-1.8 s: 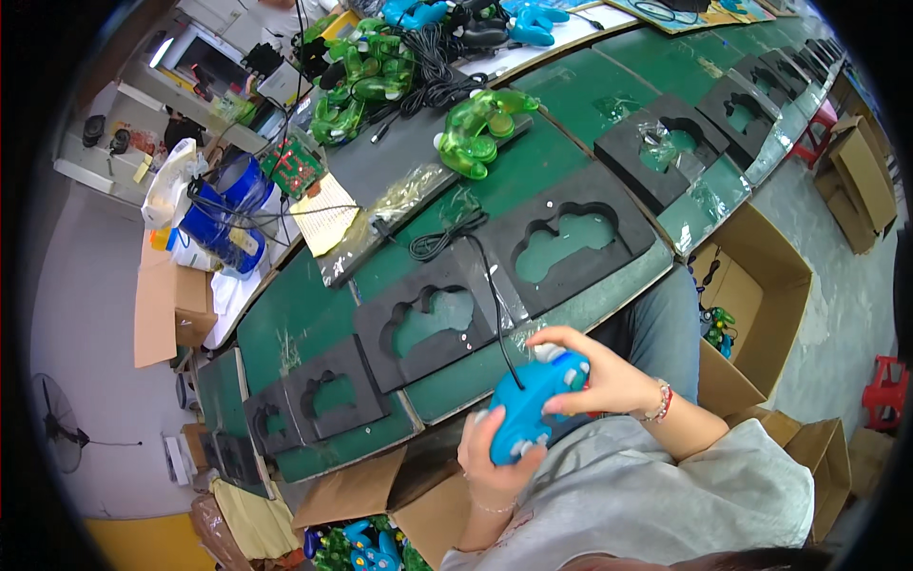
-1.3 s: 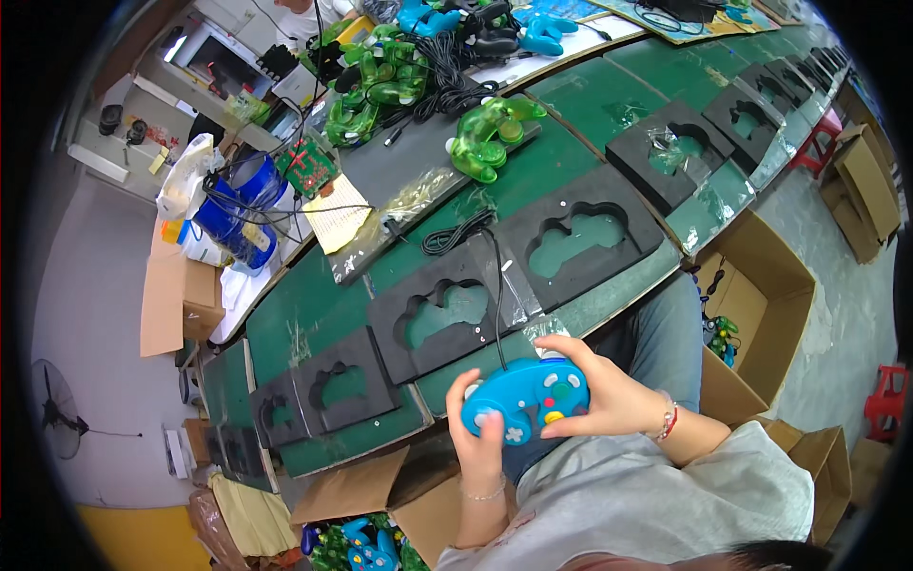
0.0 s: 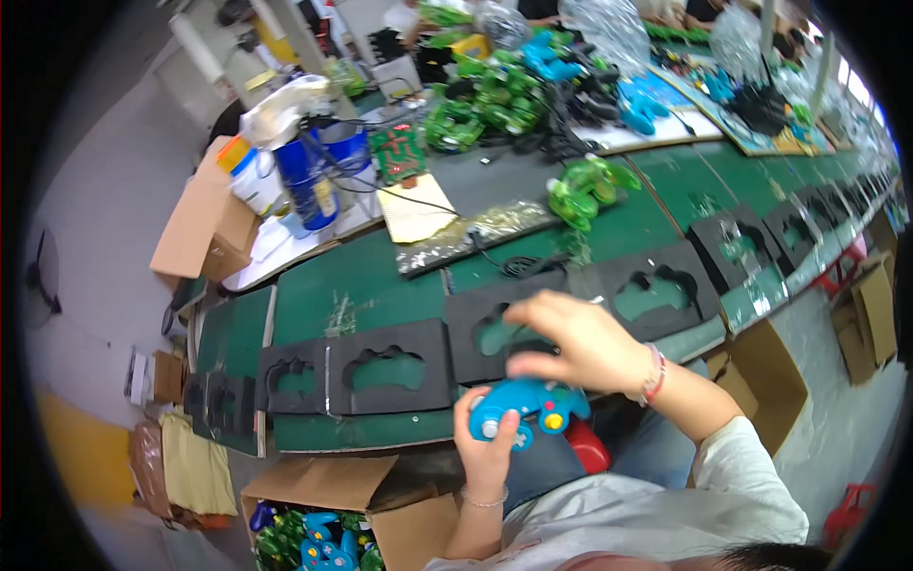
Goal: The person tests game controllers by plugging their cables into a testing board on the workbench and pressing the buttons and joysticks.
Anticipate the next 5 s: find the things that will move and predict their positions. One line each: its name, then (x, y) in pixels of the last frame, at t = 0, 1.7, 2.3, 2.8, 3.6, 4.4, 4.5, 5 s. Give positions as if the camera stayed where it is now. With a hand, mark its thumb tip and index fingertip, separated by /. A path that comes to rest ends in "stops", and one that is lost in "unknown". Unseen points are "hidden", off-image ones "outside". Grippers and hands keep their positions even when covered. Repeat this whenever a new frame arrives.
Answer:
blue game controller: (525, 408) (727, 419) hidden hidden hidden hidden hidden hidden
translucent green game controller: (588, 190) (588, 190) (588, 190) (583, 188) (451, 329) (347, 451) (359, 450) (387, 442)
left hand: (517, 413)/(487, 392) (712, 377)/(753, 341) (777, 454)/(765, 449) (580, 216)/(578, 161) (407, 322)/(432, 251) (300, 472)/(301, 394) (314, 463)/(319, 395) (342, 452)/(356, 395)
right hand: (527, 372)/(524, 321) (715, 414)/(723, 423) (681, 443)/(696, 437) (651, 462)/(655, 461) (669, 356)/(668, 331) (632, 408)/(617, 393) (653, 359)/(633, 354) (481, 234)/(480, 250)

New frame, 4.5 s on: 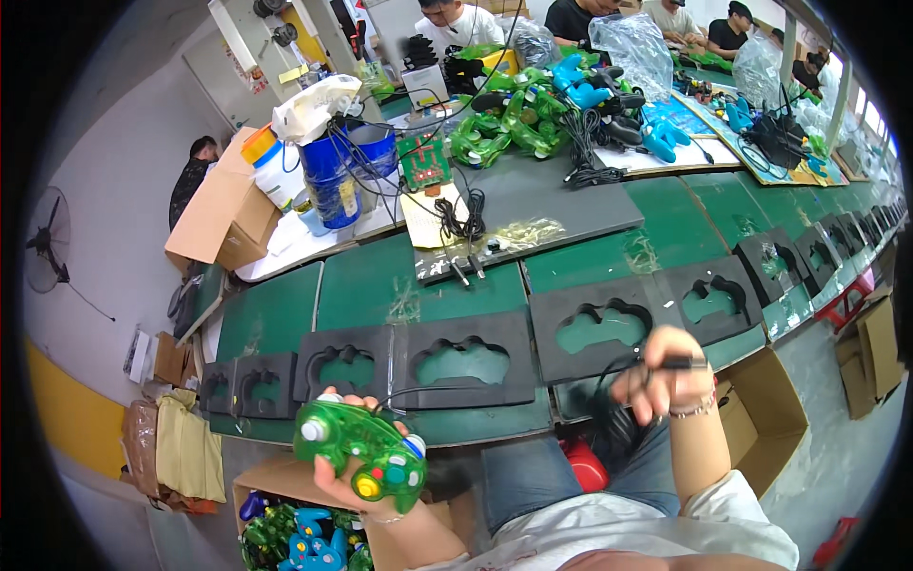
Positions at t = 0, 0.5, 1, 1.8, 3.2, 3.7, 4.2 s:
translucent green game controller: (362, 451) (390, 446) (395, 467) (453, 449) (626, 403) (619, 403) (612, 403)
left hand: (315, 460)/(327, 391) (344, 452)/(364, 396) (346, 488)/(373, 409) (412, 460)/(428, 398) (545, 418)/(553, 389) (531, 416)/(546, 385) (542, 427)/(538, 374)
right hand: (671, 377)/(651, 371) (504, 244)/(501, 261) (496, 266)/(508, 276) (498, 246)/(516, 260) (629, 410)/(628, 379) (618, 410)/(622, 374) (628, 405)/(623, 376)

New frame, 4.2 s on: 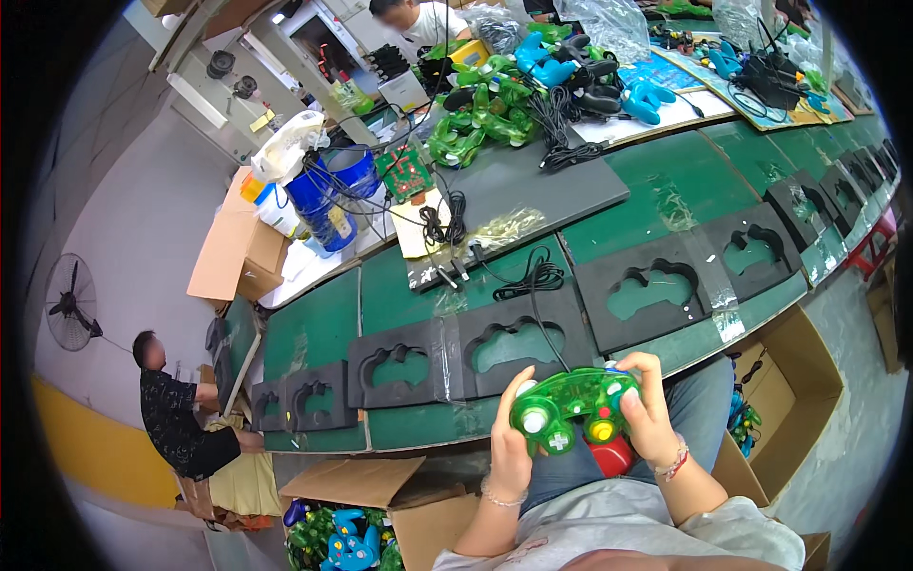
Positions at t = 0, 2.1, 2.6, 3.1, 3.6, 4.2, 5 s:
translucent green game controller: (575, 404) (557, 405) (533, 394) (497, 398) (518, 395) (535, 401) (754, 418)
left hand: (522, 427)/(525, 370) (560, 417)/(527, 389) (529, 411)/(500, 392) (498, 409)/(477, 391) (512, 406)/(488, 389) (540, 414)/(503, 388) (554, 360)/(547, 342)
right hand: (620, 398)/(615, 365) (578, 447)/(585, 354) (555, 432)/(546, 342) (528, 416)/(495, 336) (503, 262)/(523, 258) (567, 423)/(527, 363) (762, 418)/(750, 414)

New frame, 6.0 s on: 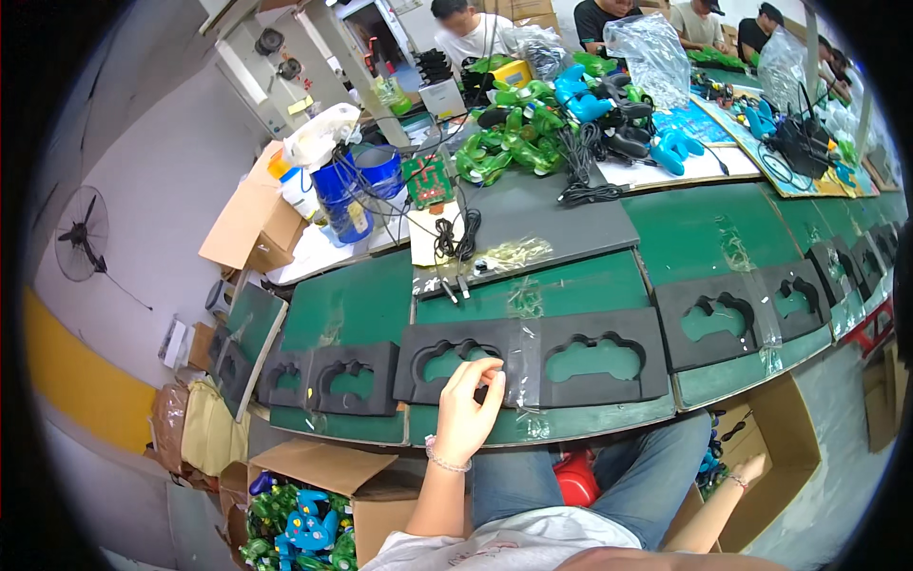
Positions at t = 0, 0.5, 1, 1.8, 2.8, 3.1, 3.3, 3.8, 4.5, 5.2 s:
translucent green game controller: hidden hidden hidden (526, 164) (583, 386) (459, 462) (395, 459) (403, 456) (430, 447) (496, 471)
translucent green game controller: hidden hidden hidden (526, 156) (548, 186) stops
left hand: (500, 378)/(497, 363) (518, 392)/(514, 376) (535, 395)/(529, 375) (540, 395)/(537, 375) (589, 381)/(573, 333) (459, 420)/(502, 398) (387, 464)/(456, 453) (370, 460)/(444, 455) (408, 446)/(483, 442) (535, 441)/(519, 394)
right hand: (763, 452)/(758, 452) (715, 263)/(723, 229) (579, 194)/(591, 168) (573, 136)/(569, 93) (818, 523)/(878, 434) (855, 429)/(849, 416) (640, 272)/(620, 268) (495, 287)/(510, 278) (482, 290)/(504, 283) (539, 454)/(522, 411)

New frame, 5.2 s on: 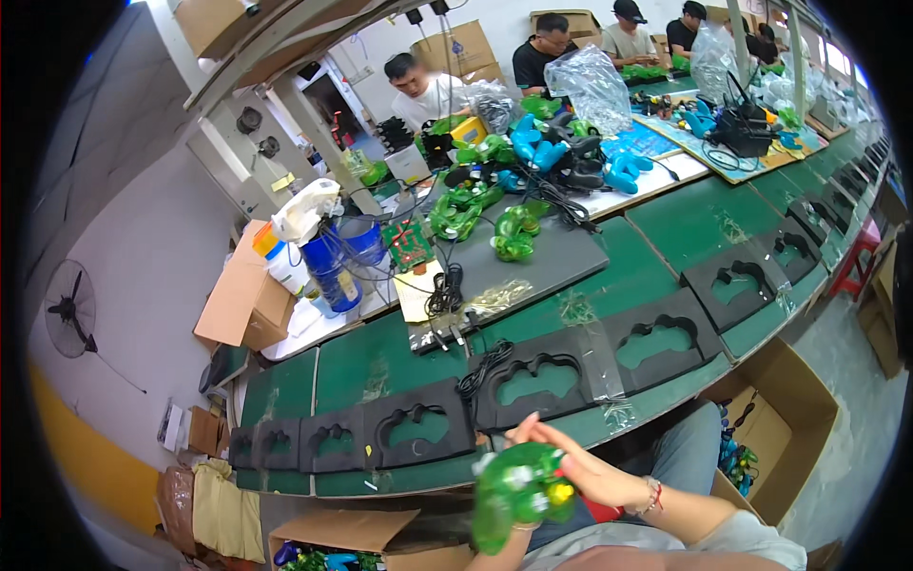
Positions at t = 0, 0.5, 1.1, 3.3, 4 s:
translucent green game controller: (522, 488) (597, 430) (570, 455) (552, 451) (567, 456)
left hand: (551, 455)/(528, 418) (559, 455)/(546, 412) (496, 458)/(535, 438) (483, 448)/(509, 426) (507, 452)/(526, 429)
right hand: (557, 462)/(534, 431) (639, 424)/(625, 398) (607, 445)/(593, 426) (484, 335)/(502, 337) (479, 335)/(500, 336)

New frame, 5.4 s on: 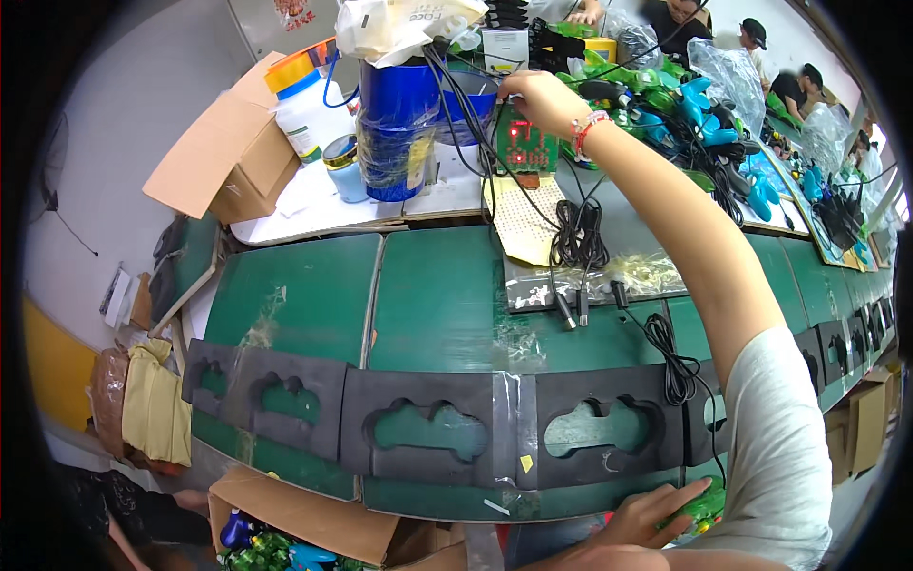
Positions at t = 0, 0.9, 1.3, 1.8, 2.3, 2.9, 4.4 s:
translucent green game controller: (699, 508) (707, 505) (720, 507) (715, 489) (721, 485) (610, 562) outside
bundled black test cable: (578, 236) (578, 236) (578, 236) (578, 236) (578, 236) hidden (578, 261)
left hand: (688, 515)/(704, 473) (701, 516)/(718, 474) (699, 507)/(713, 474) (701, 489)/(700, 450) (684, 467)/(670, 419) (523, 551)/(568, 499) (550, 565)/(587, 526)
right hand: (517, 103)/(502, 98) (514, 106)/(498, 91) (613, 285)/(640, 281) (602, 316)/(619, 319) (626, 343)/(641, 343) (573, 320)/(557, 298) (543, 235)/(543, 234)

